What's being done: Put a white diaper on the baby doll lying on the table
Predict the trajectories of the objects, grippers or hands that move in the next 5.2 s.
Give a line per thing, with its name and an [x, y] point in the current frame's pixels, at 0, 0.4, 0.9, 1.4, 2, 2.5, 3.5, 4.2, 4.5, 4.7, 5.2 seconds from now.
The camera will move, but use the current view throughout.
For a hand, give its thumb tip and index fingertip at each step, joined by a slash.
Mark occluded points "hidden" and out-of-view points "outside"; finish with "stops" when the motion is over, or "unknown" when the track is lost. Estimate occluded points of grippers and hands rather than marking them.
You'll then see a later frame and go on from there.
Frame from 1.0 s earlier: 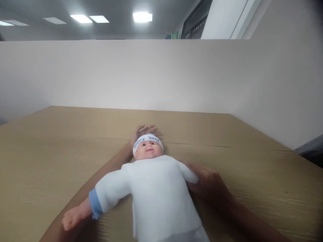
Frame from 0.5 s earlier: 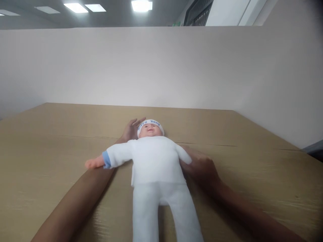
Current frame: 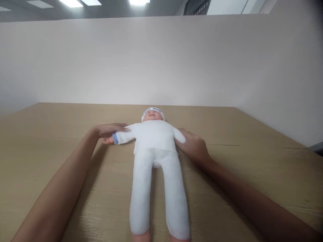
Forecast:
baby doll in white outfit: [155, 145] [154, 141] [153, 140] [153, 137] [153, 133] [153, 136] stops
left hand: [126, 121]/[127, 124] [131, 136]/[130, 129] [135, 140]/[137, 131] [136, 134]/[130, 127] [131, 135]/[126, 125] [120, 149]/[110, 131] outside unknown
right hand: [175, 137]/[176, 136] [176, 139]/[180, 130] [196, 141]/[191, 136] [188, 139]/[188, 136] [186, 137]/[192, 140] [197, 151]/[200, 139] outside unknown

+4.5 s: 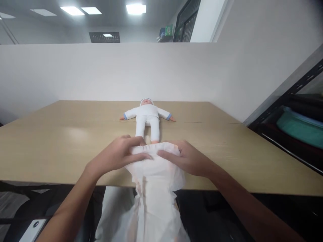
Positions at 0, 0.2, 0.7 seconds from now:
white diaper: [155, 195] [154, 172] [165, 157]
left hand: [149, 155]/[142, 152] [140, 135]/[143, 138] [139, 146]/[146, 144]
right hand: [158, 153]/[167, 161] [162, 146]/[169, 155] [170, 139]/[172, 146]

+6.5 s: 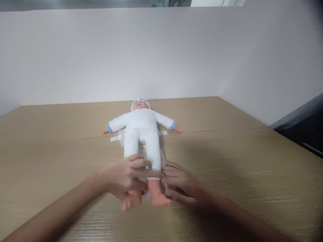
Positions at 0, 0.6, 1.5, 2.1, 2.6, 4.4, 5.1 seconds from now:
white diaper: [143, 149] [143, 149] [143, 149] [143, 149] [147, 162] [142, 132] [143, 145]
left hand: [142, 196]/[146, 191] [127, 197]/[131, 196] [140, 185]/[145, 177] [140, 207]/[148, 179] [140, 213]/[152, 177] [131, 119]/[135, 123] [127, 127]/[133, 131]
right hand: [165, 190]/[161, 194] [159, 182]/[166, 182] unknown

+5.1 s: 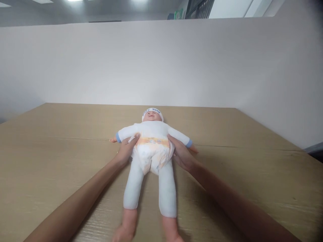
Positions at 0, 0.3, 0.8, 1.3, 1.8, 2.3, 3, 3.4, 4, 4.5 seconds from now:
baby doll in white outfit: [152, 143] [154, 150] stops
white diaper: [152, 153] [154, 160] [149, 159] [151, 160] [153, 162] [154, 162] [151, 162] [153, 162] [153, 162] [149, 164]
left hand: [139, 134]/[144, 137] [139, 142]/[142, 142] [135, 138]/[139, 142] [138, 141]/[135, 143] [167, 148]/[166, 142] [164, 147]/[162, 140] [161, 144]/[163, 141] [162, 145]/[166, 145] [167, 153]/[169, 142] [170, 158]/[171, 161]
right hand: [166, 134]/[167, 141] [168, 143]/[166, 145] [165, 138]/[167, 146] [165, 140]/[168, 149] [166, 140]/[169, 150] unknown

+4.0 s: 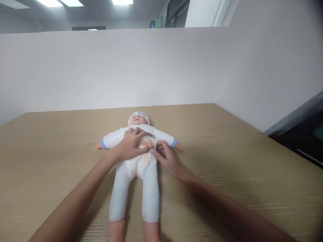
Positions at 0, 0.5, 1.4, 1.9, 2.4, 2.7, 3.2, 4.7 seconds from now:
left hand: [150, 148]/[153, 138] [153, 153]/[155, 156] [154, 157]/[159, 146] [154, 156]/[158, 152] [156, 156]/[158, 148] [155, 155]/[159, 145] [154, 152]/[158, 142] [152, 153]/[157, 135]
right hand: [153, 149]/[154, 149] [160, 155]/[160, 152] [161, 149]/[163, 154] [163, 148]/[167, 156] [158, 144]/[162, 154] [152, 140]/[156, 149] [160, 140]/[166, 149] [151, 140]/[154, 149]

